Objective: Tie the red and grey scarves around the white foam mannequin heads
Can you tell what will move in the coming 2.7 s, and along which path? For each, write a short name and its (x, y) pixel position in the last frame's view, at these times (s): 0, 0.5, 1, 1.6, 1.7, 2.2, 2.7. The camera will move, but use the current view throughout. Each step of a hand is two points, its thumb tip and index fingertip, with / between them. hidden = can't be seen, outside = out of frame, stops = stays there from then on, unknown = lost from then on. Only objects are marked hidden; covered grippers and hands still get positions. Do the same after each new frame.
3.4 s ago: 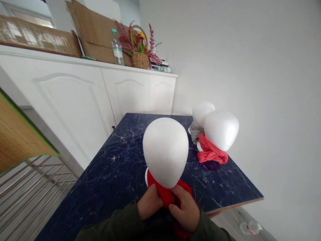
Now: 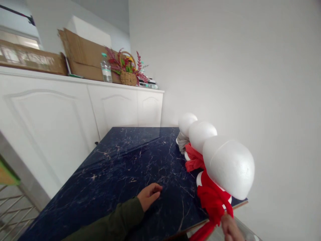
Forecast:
left hand: (161, 193)/(162, 189) (138, 181)/(142, 176) (140, 184)/(142, 177) stops

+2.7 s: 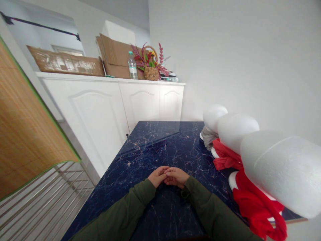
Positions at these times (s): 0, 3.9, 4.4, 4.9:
white foam mannequin head: (278, 176) (278, 176) (278, 176) (181, 140)
red scarf: (257, 206) (191, 159) (150, 171) (151, 181)
left hand: (170, 175)/(169, 169) (137, 96)/(142, 98) unknown
right hand: (165, 174)/(165, 175) (229, 176)/(208, 173) (150, 170)/(147, 165) (194, 158)/(193, 152)

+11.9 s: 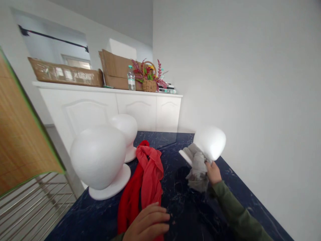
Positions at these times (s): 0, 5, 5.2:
white foam mannequin head: (207, 145) (51, 211) (51, 211)
grey scarf: (198, 170) (146, 183) (146, 183)
left hand: (160, 239)/(170, 229) (198, 192)/(199, 192) (191, 188)/(192, 187)
right hand: (206, 162)/(204, 160) (184, 191)/(180, 192) (182, 192)/(178, 192)

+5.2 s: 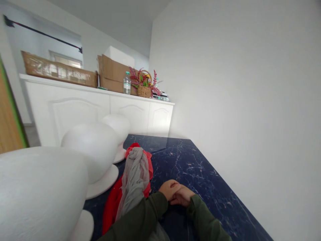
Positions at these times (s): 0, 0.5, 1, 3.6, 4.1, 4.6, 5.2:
white foam mannequin head: (40, 197) (40, 197) (40, 197) (170, 143) (179, 155) stops
grey scarf: (134, 181) (134, 181) (134, 181) (134, 181) (134, 181) (136, 202) (131, 197)
left hand: (178, 186)/(179, 186) (177, 184)/(179, 187) (177, 184)/(178, 187) (156, 162)/(157, 150) (167, 167)/(170, 165) (141, 161)/(136, 158) (134, 146)/(137, 148)
right hand: (169, 190)/(166, 190) (170, 187)/(167, 189) (170, 188)/(167, 190) (164, 168)/(168, 155) (174, 171)/(184, 161) (175, 184)/(184, 176) (152, 172)/(152, 172)

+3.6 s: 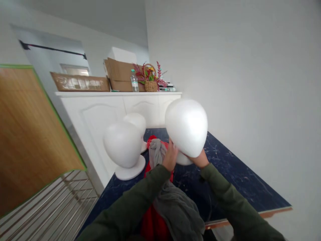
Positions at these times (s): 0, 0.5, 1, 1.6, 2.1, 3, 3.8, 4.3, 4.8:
white foam mannequin head: (186, 130) (194, 140) stops
grey scarf: (171, 197) (171, 197) (164, 177) (155, 173) (146, 164) (167, 150) hidden hidden (216, 158)
left hand: (177, 147)/(176, 137) (185, 151)/(187, 149) (161, 149)/(157, 146) (154, 137)/(156, 138) (164, 139)/(163, 132) (187, 96)/(190, 99) unknown
right hand: (184, 151)/(185, 141) (191, 154)/(199, 145) (193, 164)/(201, 158) (173, 156)/(173, 156) (175, 139)/(171, 143) (170, 181)/(167, 178) unknown

